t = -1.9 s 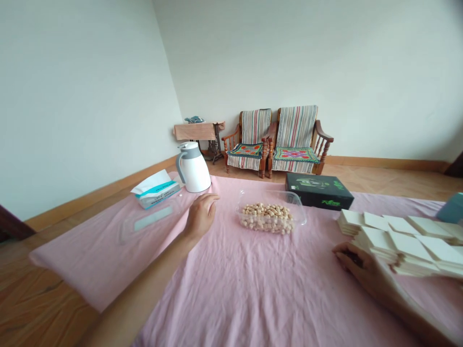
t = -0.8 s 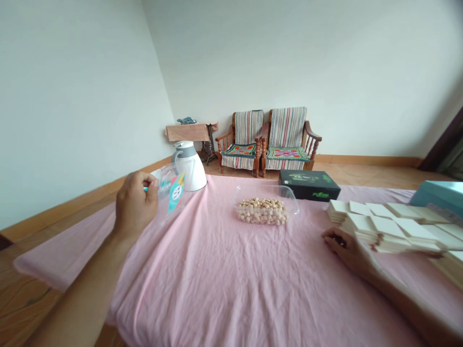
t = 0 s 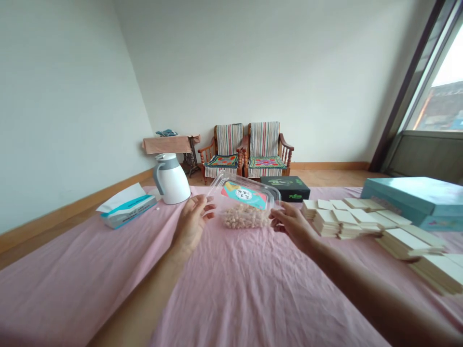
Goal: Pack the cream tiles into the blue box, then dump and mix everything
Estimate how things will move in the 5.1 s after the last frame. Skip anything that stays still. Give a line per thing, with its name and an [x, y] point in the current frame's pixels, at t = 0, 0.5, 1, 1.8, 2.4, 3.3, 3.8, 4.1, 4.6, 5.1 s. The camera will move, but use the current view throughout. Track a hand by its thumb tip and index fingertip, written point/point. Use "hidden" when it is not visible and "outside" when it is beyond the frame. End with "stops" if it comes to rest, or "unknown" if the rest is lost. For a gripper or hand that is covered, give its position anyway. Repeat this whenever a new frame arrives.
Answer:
clear plastic lid with colorful label: [243, 195] [245, 193] [244, 199] [246, 199] [245, 200] [245, 202] [246, 202] [245, 201] [236, 181] [236, 182]
clear plastic tub of nuts: [246, 217] [246, 217] [246, 217] [246, 214] [245, 215] [245, 218] [246, 220] [246, 217] [236, 193] [236, 193]
left hand: [208, 198]/[206, 198] [222, 197]/[216, 196] [218, 205]/[216, 202] [223, 202]/[222, 205] [222, 204]/[221, 203] [224, 190]/[224, 195] [219, 189]/[225, 199] [219, 205]/[226, 211] [216, 191]/[217, 189] [219, 190]/[218, 192]
right hand: [268, 208]/[271, 207] [269, 198]/[275, 204] [269, 201]/[276, 209] [270, 201]/[276, 213] [270, 200]/[272, 211] [264, 190]/[268, 195] unknown

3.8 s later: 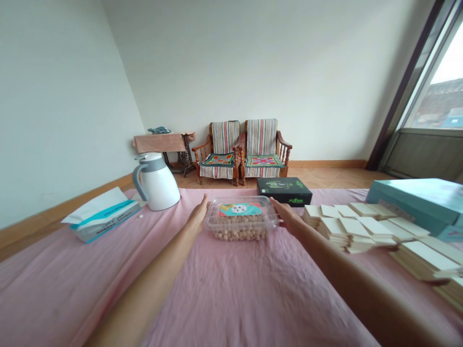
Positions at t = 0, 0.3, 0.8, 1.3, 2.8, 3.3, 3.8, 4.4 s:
clear plastic lid with colorful label: [240, 209] [239, 208] [229, 184] [230, 185] [230, 185] [230, 187] [234, 186] [234, 186]
clear plastic tub of nuts: [240, 229] [240, 228] [229, 199] [230, 198] [231, 197] [231, 199] [235, 199] [235, 199]
left hand: [209, 194]/[217, 206] [208, 215]/[217, 220] [206, 196]/[208, 194] [211, 195]/[209, 197] [207, 191]/[202, 194] [207, 188]/[209, 194] unknown

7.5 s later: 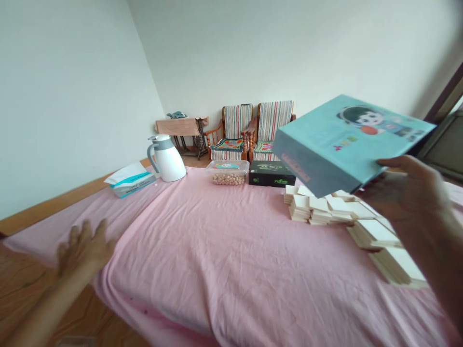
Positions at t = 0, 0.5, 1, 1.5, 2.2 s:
blue cardboard box with cartoon: [347, 143] [240, 194] [245, 195] [239, 201] [237, 208]
left hand: [122, 233]/[118, 219] [218, 231]/[196, 201] [230, 235]/[214, 201] [220, 235]/[192, 199] [205, 224]/[205, 204]
right hand: [375, 166]/[376, 153] [251, 220]/[249, 217] [288, 193]/[302, 183] [282, 203]/[287, 189] [276, 226]/[276, 206]

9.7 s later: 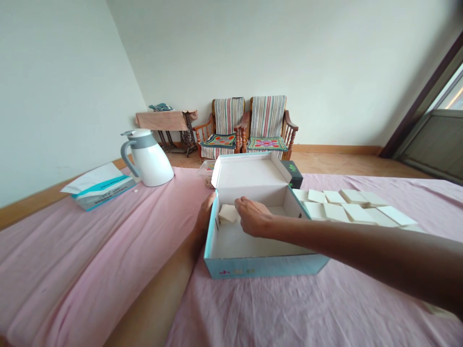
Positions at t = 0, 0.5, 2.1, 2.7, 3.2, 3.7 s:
right hand: [247, 222]/[238, 213] [226, 226]/[233, 208] [243, 219]/[238, 222] [244, 231]/[236, 231] [246, 232]/[243, 226] [240, 238]/[229, 233]

